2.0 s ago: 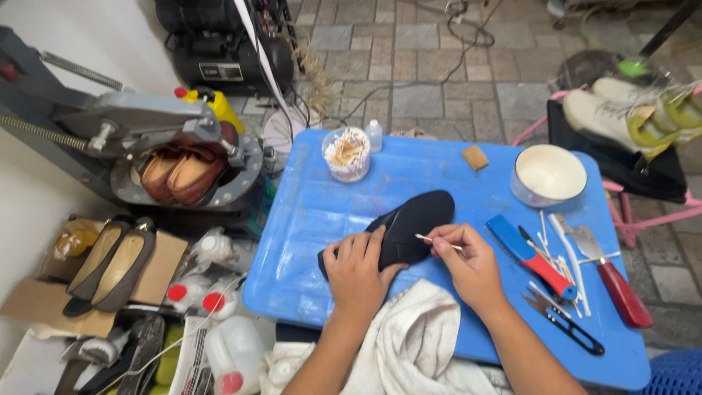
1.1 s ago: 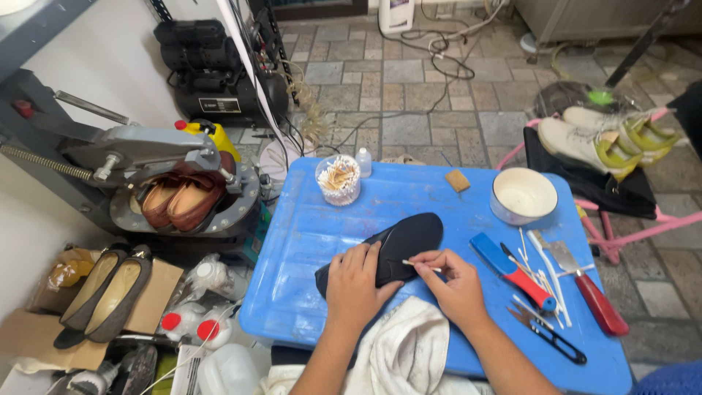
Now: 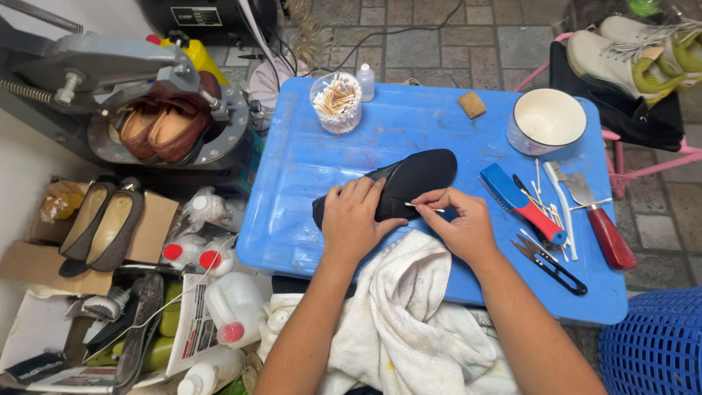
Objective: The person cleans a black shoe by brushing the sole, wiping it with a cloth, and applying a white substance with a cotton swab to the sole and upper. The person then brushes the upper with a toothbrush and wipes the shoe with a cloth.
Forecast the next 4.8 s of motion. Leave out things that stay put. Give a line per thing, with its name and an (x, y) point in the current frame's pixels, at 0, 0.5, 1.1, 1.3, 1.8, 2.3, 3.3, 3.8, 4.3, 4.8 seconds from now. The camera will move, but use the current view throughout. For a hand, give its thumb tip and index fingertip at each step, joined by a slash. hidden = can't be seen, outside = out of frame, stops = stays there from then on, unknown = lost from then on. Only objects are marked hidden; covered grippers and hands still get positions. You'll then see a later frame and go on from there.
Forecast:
cotton swab: (424, 207) (421, 207) (415, 206) (410, 207) (418, 208) (423, 204) (408, 204) (410, 205) (433, 200) (485, 174)
right hand: (421, 209)/(432, 214) (419, 206)/(430, 212) (412, 205)/(422, 212) (409, 205)/(421, 213) (415, 206)/(424, 214) (421, 203)/(432, 210) (408, 203)/(420, 210) (408, 202)/(422, 212) (433, 200)/(441, 202) (535, 196)/(541, 182)

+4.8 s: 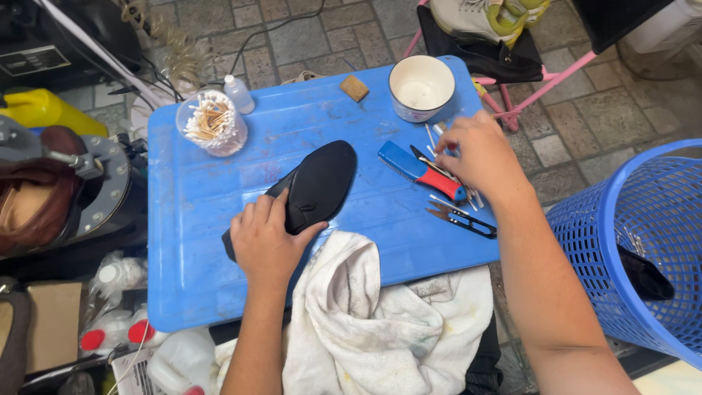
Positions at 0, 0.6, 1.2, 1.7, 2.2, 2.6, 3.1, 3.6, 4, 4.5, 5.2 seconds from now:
cotton swab: (388, 157) (435, 111) (421, 80) (384, 118) (329, 210) (329, 213) (328, 215) (321, 213) (324, 213) (326, 215) (318, 217)
right hand: (440, 164)/(441, 149) (438, 112)/(437, 102) (421, 77)/(428, 68) (395, 114)/(410, 116) (331, 210)/(344, 203) (331, 218)/(346, 216) (328, 220)/(328, 213) (323, 219)/(323, 214) (326, 217)/(329, 212) (328, 222)/(332, 217) (321, 222)/(326, 217)

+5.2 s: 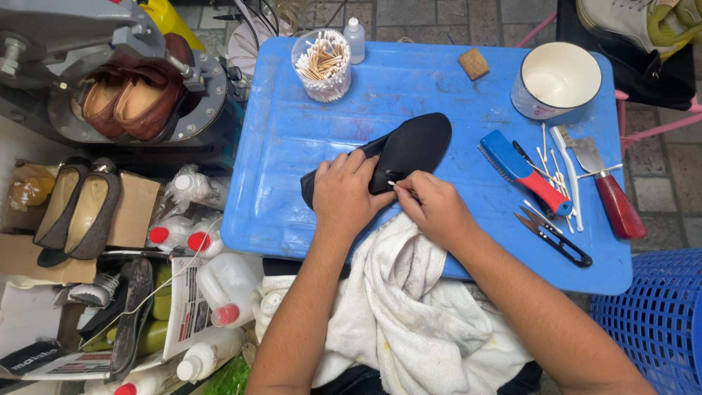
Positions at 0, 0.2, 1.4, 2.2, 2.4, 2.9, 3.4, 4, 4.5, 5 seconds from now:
cotton swab: (398, 187) (404, 185) (402, 182) (399, 185) (402, 185) (402, 188) (396, 185) (409, 179) (458, 166) (557, 72)
left hand: (397, 192)/(378, 158) (400, 193)/(378, 156) (395, 193)/(374, 156) (394, 193)/(375, 155) (396, 194)/(375, 155) (395, 194)/(373, 156) (393, 190)/(373, 155) (401, 194)/(371, 149) (394, 196)/(370, 142) (396, 197)/(369, 149)
right hand: (401, 192)/(407, 189) (404, 192)/(411, 190) (402, 188)/(408, 187) (399, 192)/(405, 189) (401, 192)/(408, 189) (402, 194)/(409, 192) (399, 195)/(404, 191) (408, 183)/(408, 177) (448, 159)/(457, 163) (552, 75)/(566, 73)

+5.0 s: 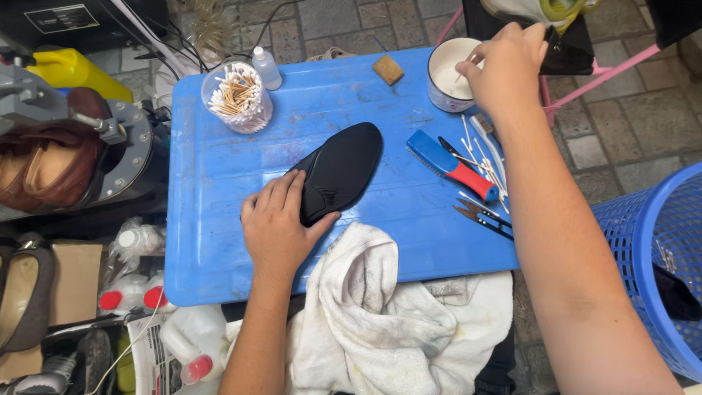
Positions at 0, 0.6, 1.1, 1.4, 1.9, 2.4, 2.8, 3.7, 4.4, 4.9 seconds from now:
cotton swab: (465, 68) (402, 117) (325, 175) (321, 176) (318, 183) (320, 193) (327, 198) (332, 201) (329, 203) (331, 191)
right hand: (462, 72)/(473, 68) (402, 107)/(405, 119) (326, 177)/(328, 173) (322, 181)/(323, 175) (324, 179)/(323, 177) (328, 190)/(331, 189) (333, 197)/(336, 194) (334, 202)/(340, 199) (334, 205)/(338, 202) (330, 190)/(336, 189)

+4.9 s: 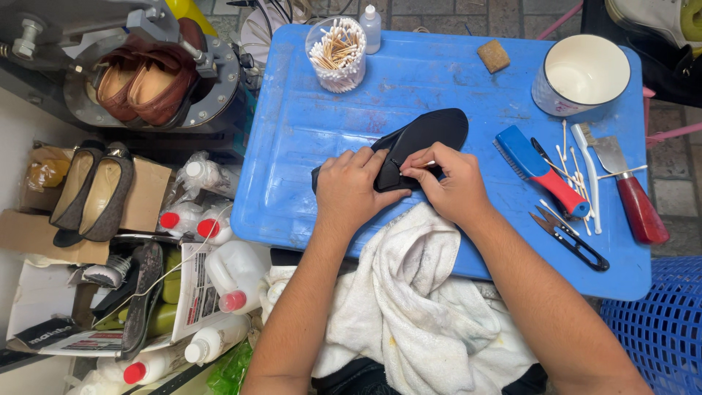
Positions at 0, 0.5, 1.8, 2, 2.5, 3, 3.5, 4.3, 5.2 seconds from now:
cotton swab: (418, 168) (418, 165) (415, 157) (435, 155) (456, 186) stops
stained white towel: (410, 296) (410, 296) (410, 296) (410, 296) (410, 296) (404, 284) (405, 295) (404, 292) (415, 309)
left hand: (410, 196)/(385, 152) (410, 198)/(386, 153) (411, 197)/(385, 149) (411, 198)/(384, 147) (404, 199)/(383, 145) (381, 173)/(386, 147) (394, 190)/(383, 149) (369, 177)/(383, 149) (380, 206)/(366, 145)
right hand: (409, 168)/(417, 168) (410, 166)/(419, 166) (406, 158)/(416, 160) (422, 157)/(432, 157) (428, 253)/(427, 216) (408, 197)/(402, 164) (412, 234)/(411, 222) (409, 205)/(399, 186) (526, 200)/(533, 196)

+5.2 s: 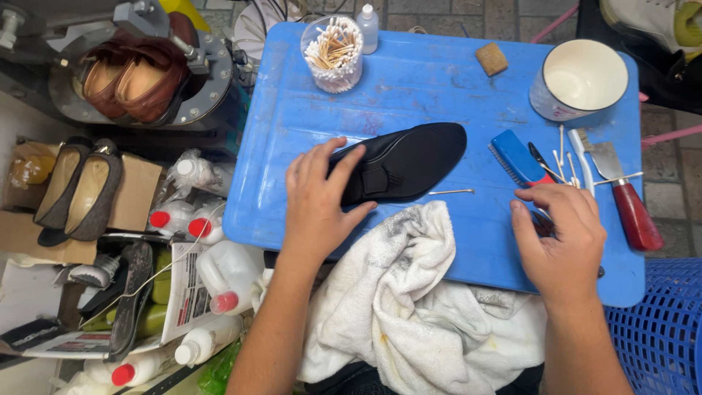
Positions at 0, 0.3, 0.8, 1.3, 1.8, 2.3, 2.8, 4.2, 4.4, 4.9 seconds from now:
black shoe: (389, 165) (382, 168) (381, 163) (383, 165) (378, 168) (382, 165) (419, 164) stops
cotton swab: (451, 191) (451, 191) (451, 191) (451, 191) (451, 191) (451, 191) (500, 192) hidden hidden hidden
left hand: (372, 209)/(358, 148) (358, 218)/(322, 160) (353, 204)/(305, 159) (354, 206)/(309, 158) (355, 210)/(322, 164) (359, 211)/(329, 175) (467, 198)/(485, 182) (578, 156)/(583, 157) (578, 168)/(576, 172) (575, 166)/(574, 168)
right hand: (516, 202)/(523, 198) (434, 219)/(431, 198) (399, 234)/(382, 208) (393, 227)/(390, 189) (394, 228)/(406, 181) (565, 172)/(569, 161) (613, 165)/(618, 159) (617, 210)/(621, 198) (626, 207)/(632, 194) (638, 199)/(646, 182)

